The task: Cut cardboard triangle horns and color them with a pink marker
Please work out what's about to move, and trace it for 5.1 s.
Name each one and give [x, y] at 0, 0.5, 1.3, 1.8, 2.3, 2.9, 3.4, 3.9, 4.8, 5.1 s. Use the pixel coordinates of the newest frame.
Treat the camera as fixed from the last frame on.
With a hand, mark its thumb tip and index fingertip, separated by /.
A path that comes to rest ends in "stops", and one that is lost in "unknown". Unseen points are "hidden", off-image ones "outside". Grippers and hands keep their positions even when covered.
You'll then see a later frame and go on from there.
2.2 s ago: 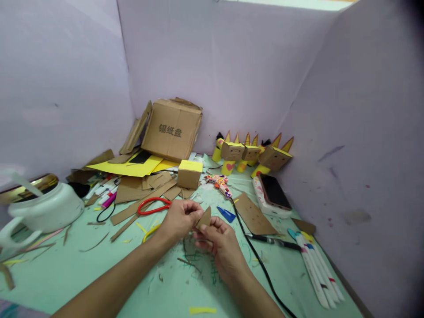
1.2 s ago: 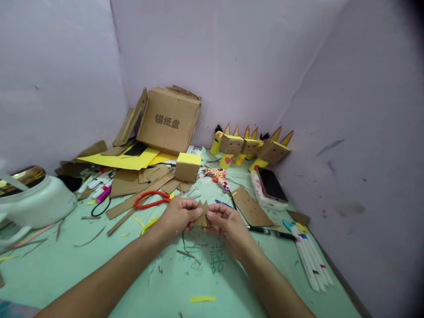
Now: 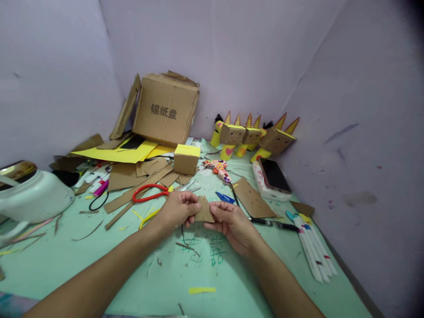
small brown cardboard triangles: [204, 210] [204, 211] [210, 208] [209, 208] [209, 206] [209, 206] [209, 207] [209, 209] [205, 217] [206, 220]
left hand: [202, 206]/[201, 207] [205, 207]/[201, 208] [211, 212]/[209, 208] [213, 212]/[211, 208] [210, 211]/[208, 206] [210, 211]/[207, 206] [209, 210]/[207, 206] [211, 209]/[207, 208] [211, 209]/[204, 210] [210, 209]/[201, 210]
right hand: [209, 206]/[210, 208] [208, 208]/[206, 208] [209, 208]/[209, 205] [208, 208]/[210, 204] [210, 205]/[210, 205] [209, 207]/[210, 204] [209, 207]/[211, 205] [206, 211]/[206, 210] [206, 214]/[204, 218] [205, 215]/[205, 216]

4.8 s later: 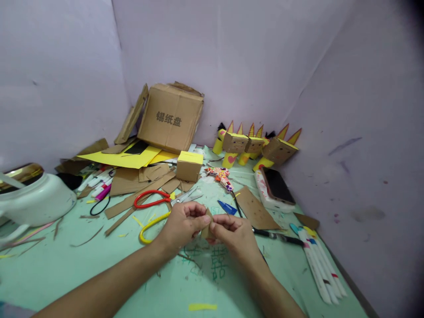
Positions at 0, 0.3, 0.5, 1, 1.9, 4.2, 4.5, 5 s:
small brown cardboard triangles: [207, 226] [209, 230] [205, 226] [212, 217] [209, 209] [244, 203] [241, 204] [240, 208]
scissors with red and yellow handles: [160, 207] [160, 207] [160, 207] [160, 207] [160, 207] [192, 216] [197, 220] [200, 224]
left hand: [214, 218]/[207, 220] [213, 219]/[204, 219] [210, 217]/[202, 215] [209, 219]/[205, 216] [206, 214]/[206, 207] [205, 232]/[217, 220] [196, 232]/[215, 213] [197, 233]/[215, 220]
right hand: [208, 224]/[206, 227] [208, 225]/[208, 225] [204, 226]/[204, 222] [211, 225]/[215, 218] [209, 219]/[208, 203] [253, 202]/[255, 199] [251, 205]/[254, 200] [247, 210]/[250, 205]

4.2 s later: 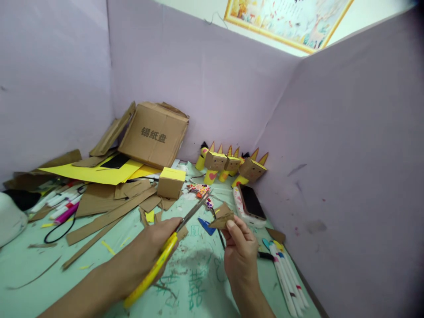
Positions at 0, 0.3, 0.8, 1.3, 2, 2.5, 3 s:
small brown cardboard triangles: [222, 222] [220, 223] [218, 228] [220, 227] [219, 230] [217, 229] [213, 226]
scissors with red and yellow handles: [171, 238] [176, 242] [179, 247] [178, 246] [177, 244] [174, 246] [169, 228]
left hand: [184, 255]/[196, 241] [174, 256]/[194, 234] [175, 256]/[194, 241] unknown
right hand: [229, 221]/[231, 217] [228, 223]/[231, 218] [224, 229]/[227, 223] [224, 231]/[225, 226] [222, 230]/[226, 223] [220, 227]/[221, 222] [220, 225]/[221, 220]

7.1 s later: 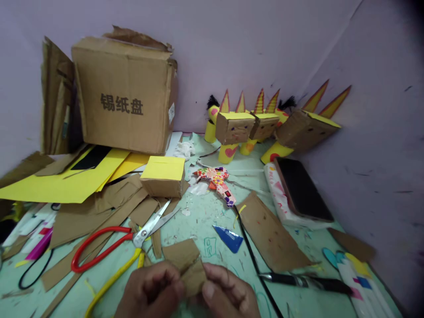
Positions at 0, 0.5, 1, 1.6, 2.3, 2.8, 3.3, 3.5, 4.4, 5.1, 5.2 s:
small brown cardboard triangles: hidden [193, 287] [184, 312] [191, 294] [195, 296] [191, 290] [189, 303] [189, 303] [189, 308] [189, 311] [189, 313]

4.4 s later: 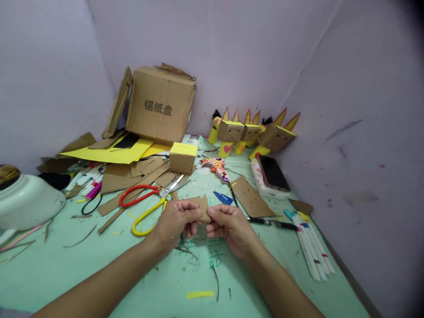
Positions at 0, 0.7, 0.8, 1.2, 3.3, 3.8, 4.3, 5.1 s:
small brown cardboard triangles: [203, 210] [204, 211] [204, 211] [207, 215] [233, 198] [245, 191] [240, 194] [237, 200]
scissors with red and yellow handles: [153, 201] [153, 201] [153, 201] [153, 201] hidden hidden [193, 216] [196, 218]
left hand: [205, 211]/[200, 215] [206, 212]/[201, 216] [206, 213]/[201, 216] [202, 219]/[202, 229] unknown
right hand: [207, 209]/[208, 215] [206, 210]/[209, 214] [206, 211]/[208, 215] [205, 215]/[207, 217] [234, 194]/[238, 197] [248, 190]/[248, 191] [243, 194]/[241, 192] [234, 202]/[236, 197]

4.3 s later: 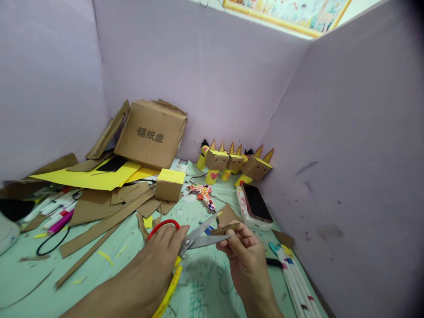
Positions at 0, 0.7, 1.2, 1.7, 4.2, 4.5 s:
small brown cardboard triangles: [225, 230] [222, 235] [224, 236] [225, 238] [216, 237] [217, 238]
right hand: [227, 229]/[225, 226] [219, 237]/[220, 232] [223, 238]/[224, 231] [221, 240]/[223, 233] [218, 237]/[217, 234] [214, 240]/[213, 241]

